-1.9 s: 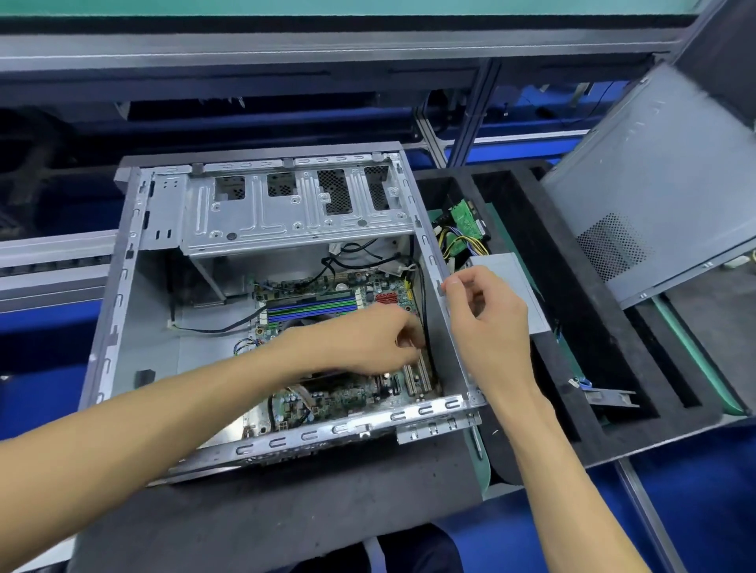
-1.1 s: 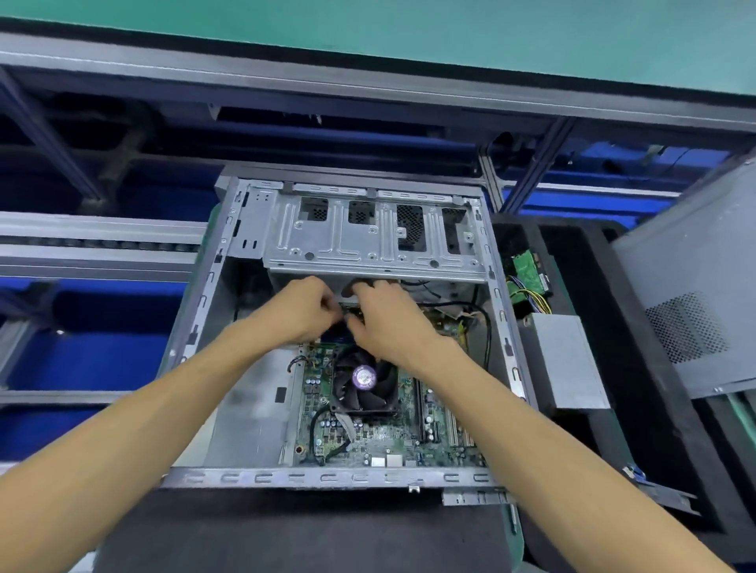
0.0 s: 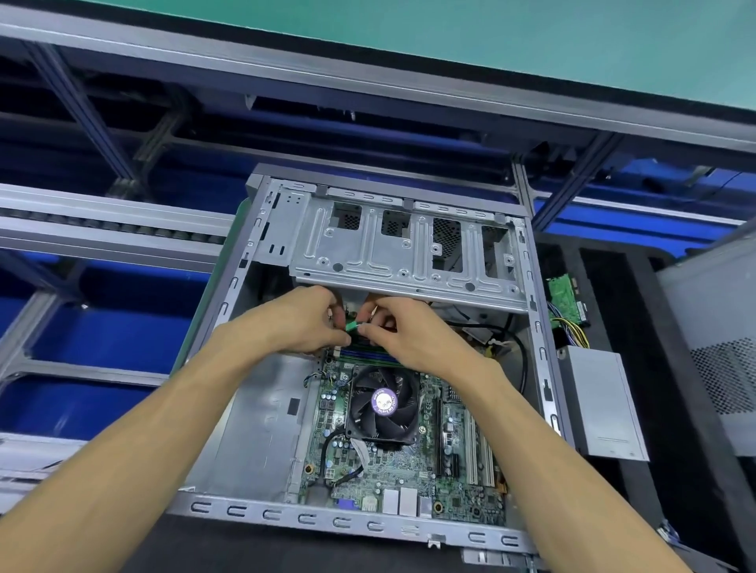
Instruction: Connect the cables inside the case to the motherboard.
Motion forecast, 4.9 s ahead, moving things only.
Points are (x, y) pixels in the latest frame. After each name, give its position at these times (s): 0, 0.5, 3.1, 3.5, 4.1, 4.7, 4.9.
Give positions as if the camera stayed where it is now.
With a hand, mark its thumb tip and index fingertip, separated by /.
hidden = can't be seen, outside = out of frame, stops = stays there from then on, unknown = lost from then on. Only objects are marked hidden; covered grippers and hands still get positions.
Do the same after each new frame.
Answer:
black cable with green connector: (351, 325) (343, 315) (333, 325) (335, 329) (336, 330) (357, 311) (366, 318)
left hand: (350, 340)/(340, 328) (346, 322)/(337, 327) (308, 363)/(312, 370) (304, 364)/(307, 374) (309, 347)/(311, 356) (324, 314)/(322, 323) (348, 311)/(322, 324)
right hand: (357, 324)/(360, 324) (350, 317)/(358, 337) (340, 300)/(344, 304) (339, 314)/(343, 317) (333, 316)/(344, 320) (386, 315)/(401, 331) (415, 317)/(423, 329)

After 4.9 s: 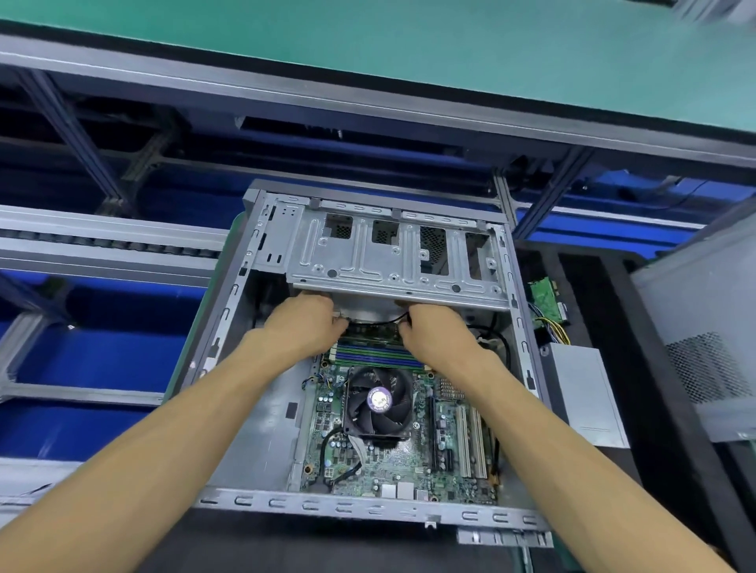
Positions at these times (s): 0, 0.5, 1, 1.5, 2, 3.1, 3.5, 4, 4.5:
black cable with green connector: (360, 321) (309, 349) stops
left hand: (342, 317)/(318, 329) (355, 331)/(315, 354) (355, 337)/(318, 367) (367, 372)/(313, 379) (361, 437)/(311, 439) (369, 431)/(312, 426) (381, 444)/(390, 356) (375, 455)/(383, 369) (387, 344)/(390, 324)
right hand: (406, 320)/(415, 331) (413, 332)/(445, 354) (413, 336)/(444, 353) (410, 350)/(448, 378) (374, 414)/(406, 452) (395, 396)/(394, 446) (386, 438)/(394, 382) (394, 428)/(397, 380) (425, 357)/(432, 333)

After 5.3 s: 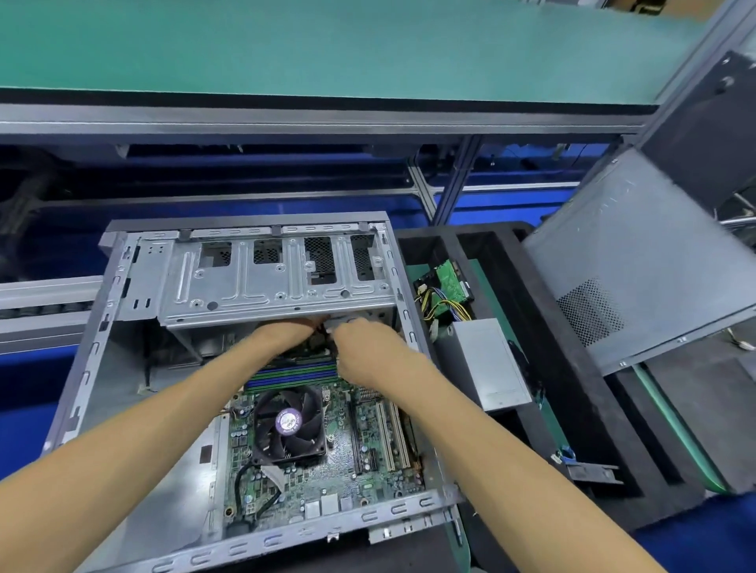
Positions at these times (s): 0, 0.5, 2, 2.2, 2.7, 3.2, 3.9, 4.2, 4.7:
long black front-panel cable: (382, 331) (375, 327) (392, 341) (388, 342) (391, 355) (397, 363) (402, 360) (389, 342) (390, 336)
left hand: (290, 305)/(318, 301) (356, 344)/(347, 350) (386, 331)/(387, 329) (385, 327)/(387, 327) (409, 361)/(387, 385) (414, 464)/(395, 445) (420, 455)/(387, 441) (374, 383)/(379, 368) (385, 343)/(387, 330)
right hand: (350, 349)/(343, 342) (406, 283)/(403, 272) (399, 291)/(400, 273) stops

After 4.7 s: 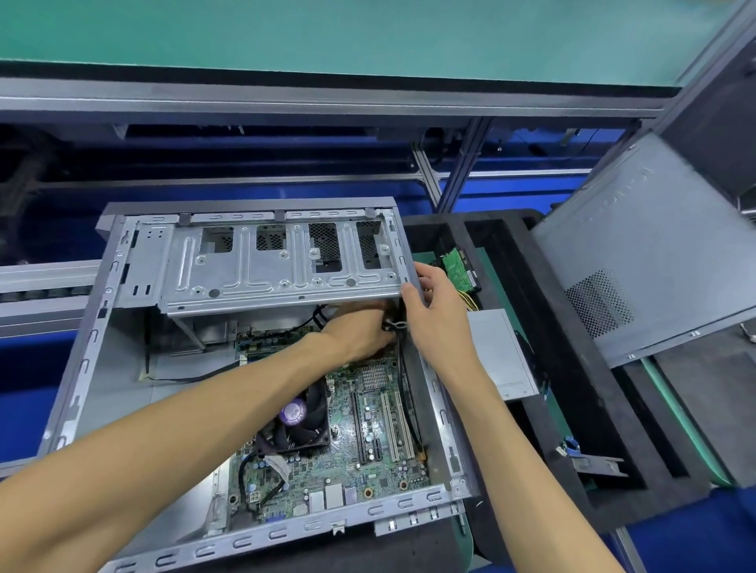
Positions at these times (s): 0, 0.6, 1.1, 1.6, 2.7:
left hand: (390, 333)/(393, 320) (387, 334)/(382, 307) (227, 348)/(232, 351) (228, 339)/(224, 347) (296, 457)/(304, 373)
right hand: (407, 281)/(409, 262) (408, 282)/(413, 260) (294, 307)/(285, 311) (291, 348)/(282, 350) (296, 429)/(288, 386)

